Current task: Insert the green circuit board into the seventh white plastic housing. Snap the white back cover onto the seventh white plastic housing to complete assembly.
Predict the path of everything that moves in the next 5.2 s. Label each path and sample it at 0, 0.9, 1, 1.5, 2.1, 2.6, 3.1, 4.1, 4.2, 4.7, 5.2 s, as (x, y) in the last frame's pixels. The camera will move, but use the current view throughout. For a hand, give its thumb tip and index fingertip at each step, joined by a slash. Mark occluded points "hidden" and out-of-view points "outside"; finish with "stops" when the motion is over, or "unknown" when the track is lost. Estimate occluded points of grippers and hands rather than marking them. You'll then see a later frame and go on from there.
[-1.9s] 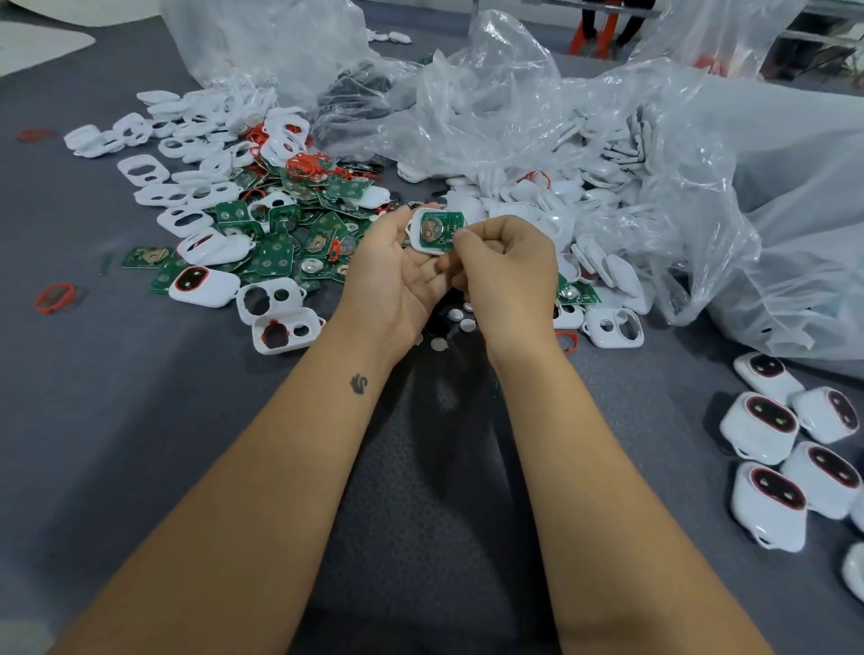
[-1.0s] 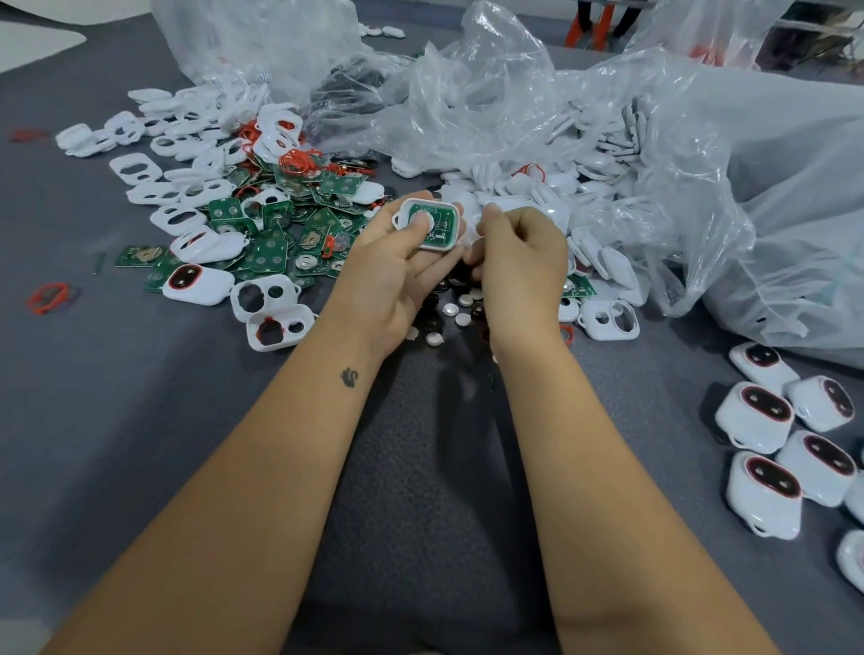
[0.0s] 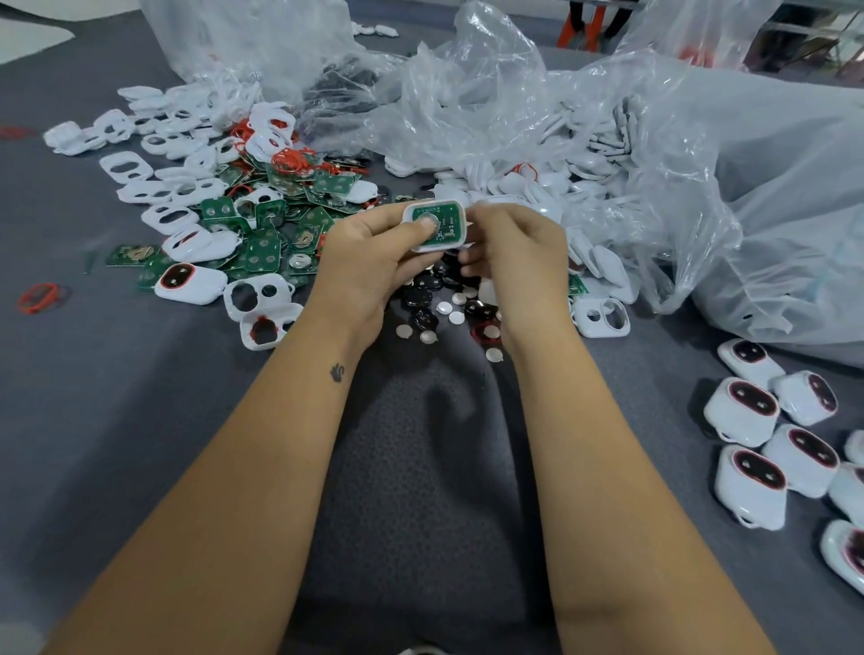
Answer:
green circuit board: (437, 224) (416, 218) (413, 219) (408, 211) (428, 231) (424, 234) hidden hidden hidden hidden hidden
white plastic housing: (435, 226) (412, 220) (410, 221) (404, 212) (425, 231) (425, 239) (427, 245) (434, 250) (438, 245) (453, 240) (443, 226)
white back cover: (487, 290) (489, 269) (487, 270) (481, 217) (483, 215) (457, 239) (449, 244) (442, 248) (445, 241) (455, 238) (445, 224)
left hand: (430, 225)/(438, 211) (410, 219)/(415, 214) (407, 218)/(412, 212) (400, 210)/(405, 200) (421, 228)/(433, 212) (433, 236)/(446, 223) (403, 204)/(444, 224) (433, 239)/(457, 232) (433, 231)/(453, 220) (447, 229)/(471, 213) (432, 217)/(445, 208)
right hand: (477, 213)/(460, 222) (496, 284)/(508, 283) (493, 279)/(497, 274) (480, 252)/(485, 193) (492, 240)/(458, 200) (460, 265)/(447, 217) (448, 267)/(447, 221) (443, 266)/(437, 220) (443, 256)/(439, 207) (475, 216)/(453, 216) (456, 242)/(453, 220)

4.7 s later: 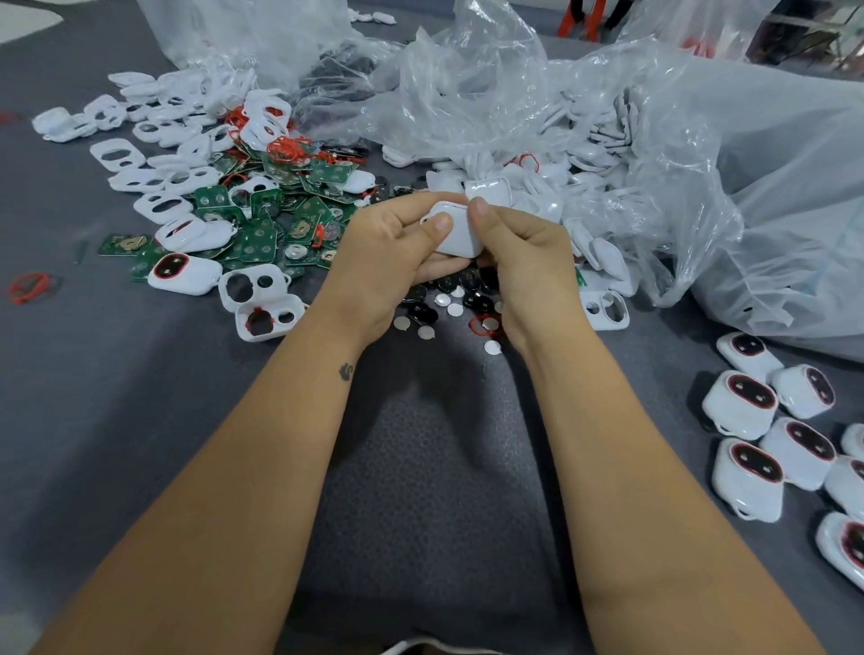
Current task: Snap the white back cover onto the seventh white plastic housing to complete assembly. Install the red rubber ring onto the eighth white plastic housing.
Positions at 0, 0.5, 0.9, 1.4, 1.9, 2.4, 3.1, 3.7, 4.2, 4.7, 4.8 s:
white plastic housing: (451, 231) (442, 217) (447, 211) (528, 277) (611, 337) (703, 403) stops
white back cover: (454, 228) (443, 214) (448, 208) (529, 278) hidden hidden hidden hidden hidden hidden hidden
white plastic housing: hidden hidden hidden hidden hidden hidden hidden (216, 164) (223, 159) (312, 119) (322, 131)
left hand: (446, 219)/(470, 204) (430, 208)/(444, 198) (445, 220)/(446, 200) (525, 288)/(516, 282) (630, 405)/(662, 412) (390, 223)/(416, 207) (281, 157)/(315, 156) (201, 174)/(205, 162) (239, 170)/(241, 151) (338, 141)/(337, 137) (350, 150)/(351, 147)
right hand: (474, 207)/(452, 207) (454, 233)/(451, 210) (466, 226)/(463, 199) (619, 197)/(587, 190) (711, 246)/(673, 248) (458, 219)/(491, 193) (516, 190)/(487, 177) (487, 210)/(493, 208) (471, 223)/(470, 223) (508, 231)/(492, 236) (520, 218)/(501, 212)

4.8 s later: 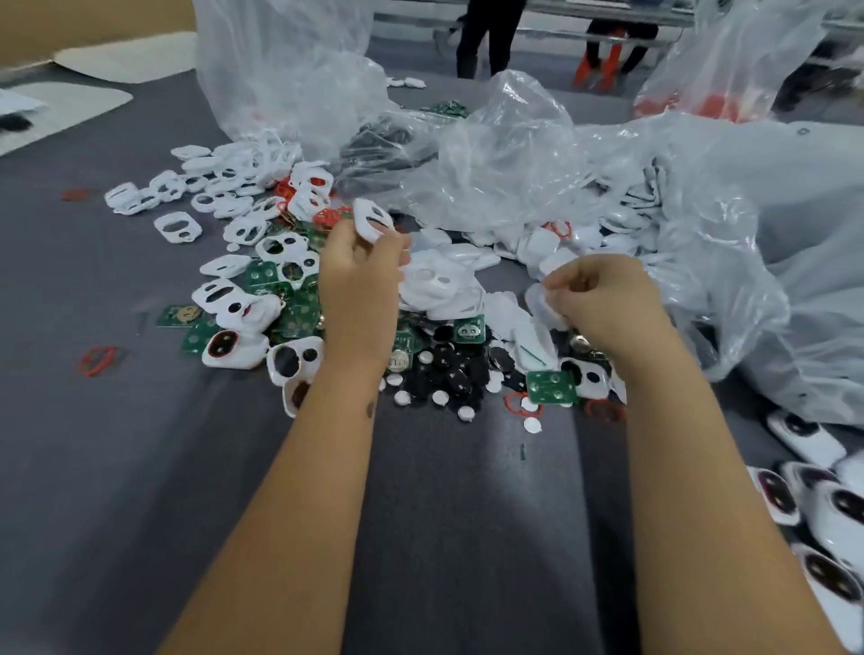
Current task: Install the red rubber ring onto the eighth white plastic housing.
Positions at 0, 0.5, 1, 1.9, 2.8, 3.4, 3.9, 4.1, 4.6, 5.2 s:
white plastic housing: (373, 220) (375, 241) (376, 249) (259, 260) (345, 250) (457, 271) (470, 263) (480, 272) (464, 280) (460, 279)
red rubber ring: hidden hidden hidden (369, 227) (416, 263) (505, 284) (518, 286) (525, 283) (518, 281) (527, 284)
bunch of red rubber rings: hidden hidden hidden (359, 228) (415, 296) (470, 373) stops
left hand: (397, 236)/(398, 233) (381, 238)/(387, 242) (384, 252)/(382, 248) (253, 247)/(272, 239) (363, 216)/(344, 232) (460, 274)/(459, 264) (457, 265)/(479, 270) (467, 271)/(475, 269) (455, 291)/(442, 275) (491, 282)/(480, 258)
right hand: (558, 292)/(541, 288) (557, 297)/(534, 283) (466, 325)/(445, 322) (379, 237)/(366, 212) (416, 248)/(403, 235) (502, 281)/(493, 280) (506, 284)/(501, 282) (509, 283)/(506, 280) (519, 287)/(525, 269) (520, 283)/(521, 274)

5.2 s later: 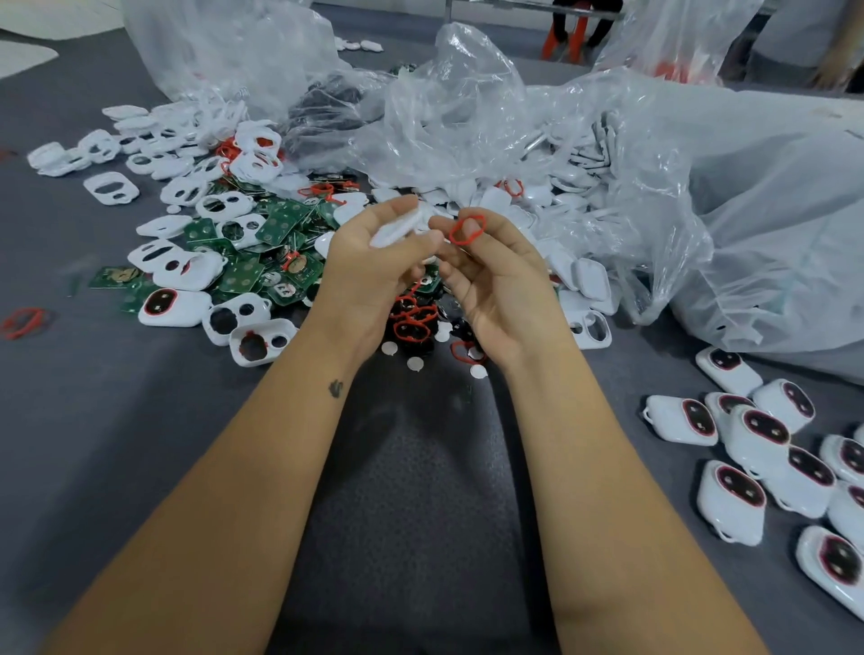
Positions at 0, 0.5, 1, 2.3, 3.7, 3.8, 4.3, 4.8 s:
white plastic housing: (401, 227) (411, 240) (416, 243) (420, 242) (422, 249) (433, 249) (419, 252) (428, 256)
red rubber ring: (466, 230) (453, 238) (437, 231) (439, 221) (459, 226) (448, 223) (433, 227) (440, 234)
left hand: (431, 229)/(420, 206) (419, 219)/(436, 211) (422, 219)/(439, 229) (425, 225)/(432, 202) (447, 238)/(452, 233) (436, 231)/(445, 230) (420, 232)/(436, 244) (420, 234)/(443, 238)
right hand: (460, 229)/(459, 219) (460, 235)/(451, 225) (468, 234)/(457, 220) (450, 238)/(450, 214) (469, 241)/(457, 206) (463, 239)/(453, 202) (421, 249)/(435, 203) (427, 244)/(443, 214)

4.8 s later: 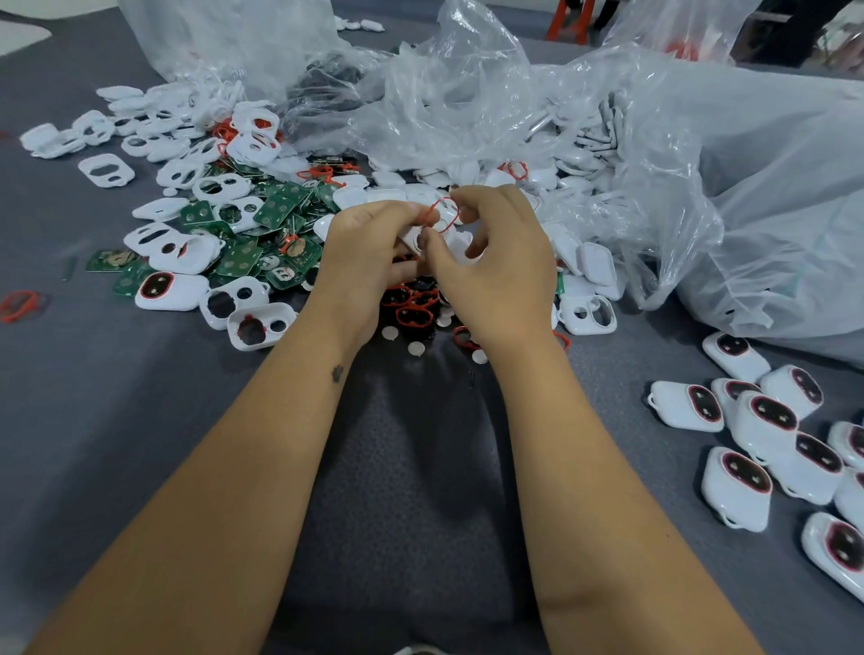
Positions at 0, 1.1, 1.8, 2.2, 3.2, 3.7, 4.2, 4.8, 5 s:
white plastic housing: (429, 238) (418, 213) (405, 215) (400, 218) (410, 209) (411, 211) (405, 205) (421, 210) (417, 211)
red rubber ring: (441, 215) (434, 223) (424, 224) (416, 226) (432, 216) (431, 217) (425, 210) (434, 219) (430, 219)
left hand: (422, 215)/(445, 219) (412, 212)/(438, 209) (424, 226)/(434, 209) (431, 242)/(433, 220) (425, 213)/(427, 193) (429, 217)/(430, 195) (419, 201)/(424, 188) (435, 239)/(439, 198) (425, 238)/(434, 202)
right hand: (429, 225)/(445, 194) (431, 229)/(435, 201) (417, 236)/(423, 202) (416, 239)/(418, 204) (439, 222)/(444, 252) (438, 224)/(438, 254) (426, 220)/(445, 234) (438, 219)/(439, 198) (431, 222)/(430, 204)

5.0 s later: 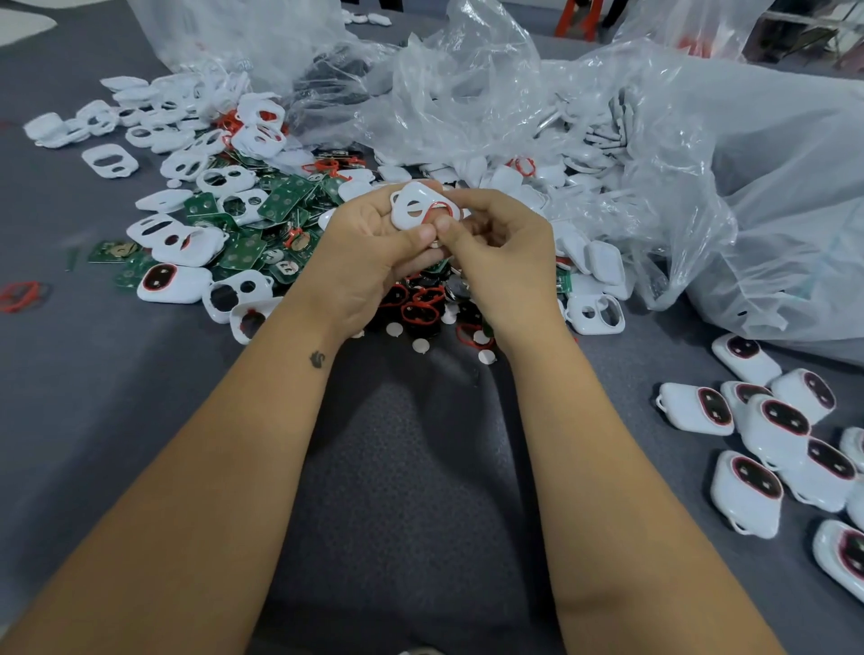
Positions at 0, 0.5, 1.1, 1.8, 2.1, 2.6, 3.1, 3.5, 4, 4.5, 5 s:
white plastic housing: (424, 207) (426, 209) (443, 199) (453, 197) (447, 199) (446, 204) (435, 204) stops
left hand: (431, 234)/(441, 197) (440, 225)/(439, 187) (435, 213)/(441, 181) (435, 210)/(455, 190) (433, 212)/(445, 193) (435, 222)/(443, 198) (435, 198)/(421, 237) (439, 205)/(425, 230) (428, 198)/(403, 229) (425, 198)/(411, 227) (434, 208)/(418, 225)
right hand: (438, 218)/(437, 199) (451, 219)/(439, 211) (439, 224)/(443, 197) (457, 207)/(446, 214) (483, 200)/(457, 196) (471, 211)/(460, 189) (441, 216)/(437, 225) (442, 212)/(436, 226) (443, 214)/(433, 232) (444, 213)/(437, 232) (463, 207)/(459, 195)

